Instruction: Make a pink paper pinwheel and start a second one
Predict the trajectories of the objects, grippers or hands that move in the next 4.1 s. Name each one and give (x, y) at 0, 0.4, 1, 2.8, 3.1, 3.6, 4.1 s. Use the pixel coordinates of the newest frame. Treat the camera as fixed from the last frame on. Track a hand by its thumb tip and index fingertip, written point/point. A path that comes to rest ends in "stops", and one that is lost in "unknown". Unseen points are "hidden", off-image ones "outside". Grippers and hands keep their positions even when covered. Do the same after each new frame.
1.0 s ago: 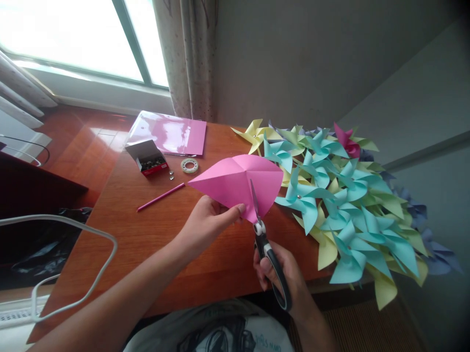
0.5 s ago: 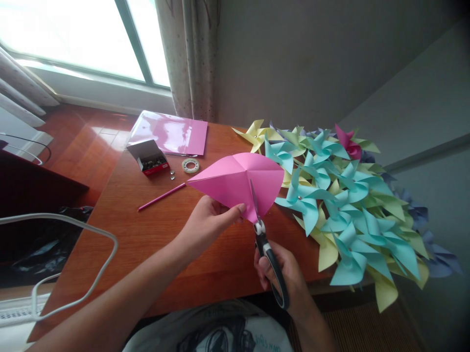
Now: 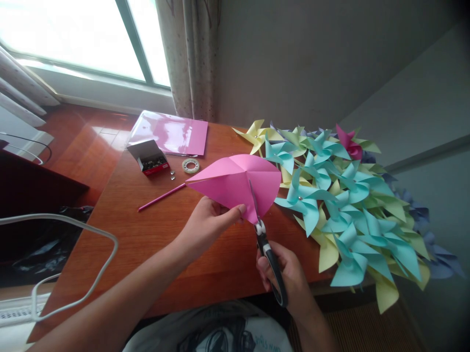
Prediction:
pink paper square: (239, 181) (240, 182) (247, 186) (258, 235) (261, 210) (261, 189) (240, 168)
black and white scissors: (261, 230) (261, 231) (263, 228) (320, 205) (334, 209) (333, 204) (294, 211)
left hand: (252, 209)/(247, 211) (252, 208)/(248, 211) (256, 216)/(251, 215) (241, 236)/(239, 238) (229, 188)/(249, 203) (264, 225)/(263, 215) (239, 197)/(235, 198)
right hand: (257, 257)/(259, 264) (259, 260)/(260, 267) (259, 254)/(259, 262) (302, 231)/(293, 232) (293, 223)/(300, 218) (289, 208)/(294, 210) (286, 239)/(279, 242)

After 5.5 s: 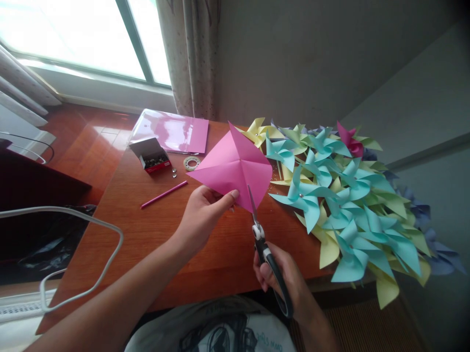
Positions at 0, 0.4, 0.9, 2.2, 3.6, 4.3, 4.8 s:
pink paper square: (235, 166) (234, 167) (235, 166) (238, 175) (238, 174) (243, 170) (242, 181)
left hand: (242, 193)/(235, 197) (242, 193)/(236, 197) (242, 194)/(236, 196) (245, 197)/(239, 201) (249, 200)/(241, 200) (256, 213)/(247, 206) (250, 202)/(245, 208)

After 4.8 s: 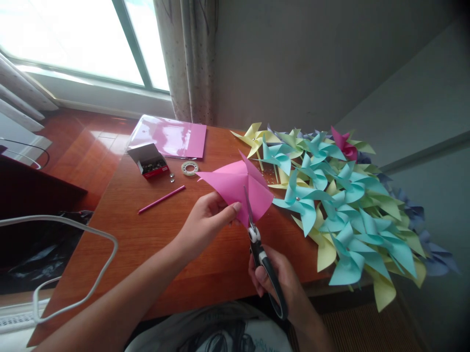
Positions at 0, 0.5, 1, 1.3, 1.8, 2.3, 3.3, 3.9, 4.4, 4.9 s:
pink paper square: (239, 186) (235, 180) (235, 178) (235, 178) (235, 178) (233, 178) (240, 184) (243, 183) (223, 177) (251, 223)
black and white scissors: (253, 234) (257, 234) (257, 233) (257, 233) (257, 233) (256, 233) (262, 233) (260, 234) (272, 230) (319, 202)
left hand: (247, 207)/(242, 213) (247, 210)/(246, 218) (247, 211)/(245, 216) (247, 211)/(244, 217) (247, 211)/(244, 216) (232, 194)/(230, 202) (241, 200)/(234, 206) (238, 199)/(233, 203) (216, 185)/(213, 182) (239, 211)/(246, 208)
right hand: (255, 267)/(252, 270) (257, 263)/(253, 269) (257, 264)/(256, 269) (257, 263)/(257, 270) (255, 262)/(258, 269) (253, 263)/(257, 269) (257, 261)/(258, 268) (258, 265)/(256, 271) (267, 265)/(265, 263) (290, 230)/(292, 223)

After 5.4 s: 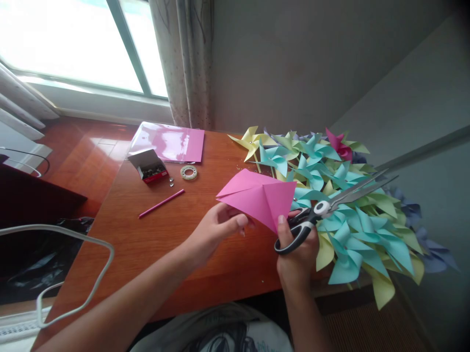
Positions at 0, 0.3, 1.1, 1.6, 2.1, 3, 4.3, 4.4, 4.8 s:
pink paper square: (258, 196) (248, 203) (225, 177) (231, 181) stops
black and white scissors: (302, 212) (295, 219) (260, 244) (256, 240) stops
left hand: (246, 216)/(253, 211) (255, 217)/(248, 221) (230, 196)/(227, 201) (237, 201)/(233, 208) stops

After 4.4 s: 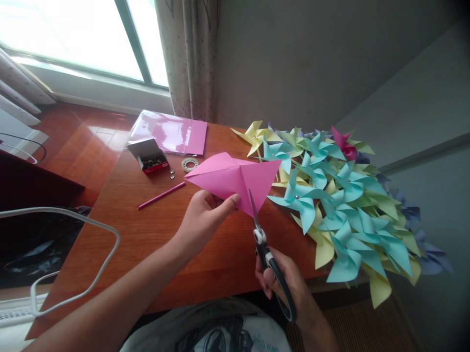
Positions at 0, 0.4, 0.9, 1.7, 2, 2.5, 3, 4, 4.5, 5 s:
left hand: (244, 196)/(237, 204) (243, 196)/(237, 203) (243, 196)/(237, 203) (243, 195)/(236, 203) (243, 196)/(237, 203) (245, 198)/(240, 204) (249, 204)/(244, 208) (243, 206)/(240, 206) (249, 205)/(246, 206) (240, 203)/(238, 203)
right hand: (263, 268)/(260, 273) (263, 268)/(260, 273) (261, 267)/(260, 272) (257, 264)/(264, 275) (259, 266)/(263, 274) (262, 264)/(260, 270) (261, 260)/(259, 267) (263, 260)/(260, 268) (262, 258)/(258, 265) (262, 264)/(260, 270)

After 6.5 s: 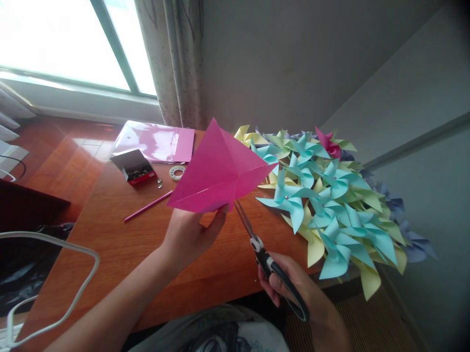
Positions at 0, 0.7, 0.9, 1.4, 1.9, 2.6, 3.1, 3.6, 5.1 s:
pink paper square: (220, 173) (222, 180) (229, 189) (225, 193) (227, 192) (229, 193) (228, 194) (230, 193) (232, 189)
black and white scissors: (257, 244) (255, 242) (252, 237) (250, 234) stops
left hand: (222, 207)/(227, 204) (228, 209)/(228, 209) (233, 213)/(233, 215) (233, 215)/(231, 215) (238, 216)/(238, 213) (237, 213)/(233, 216) (237, 213)/(235, 216) (238, 214)/(237, 215) (237, 215)/(237, 210)
right hand: (268, 277)/(263, 283) (268, 274)/(260, 281) (262, 267)/(255, 275) (257, 264)/(250, 270) (255, 262)/(249, 267) (252, 261)/(249, 266) stops

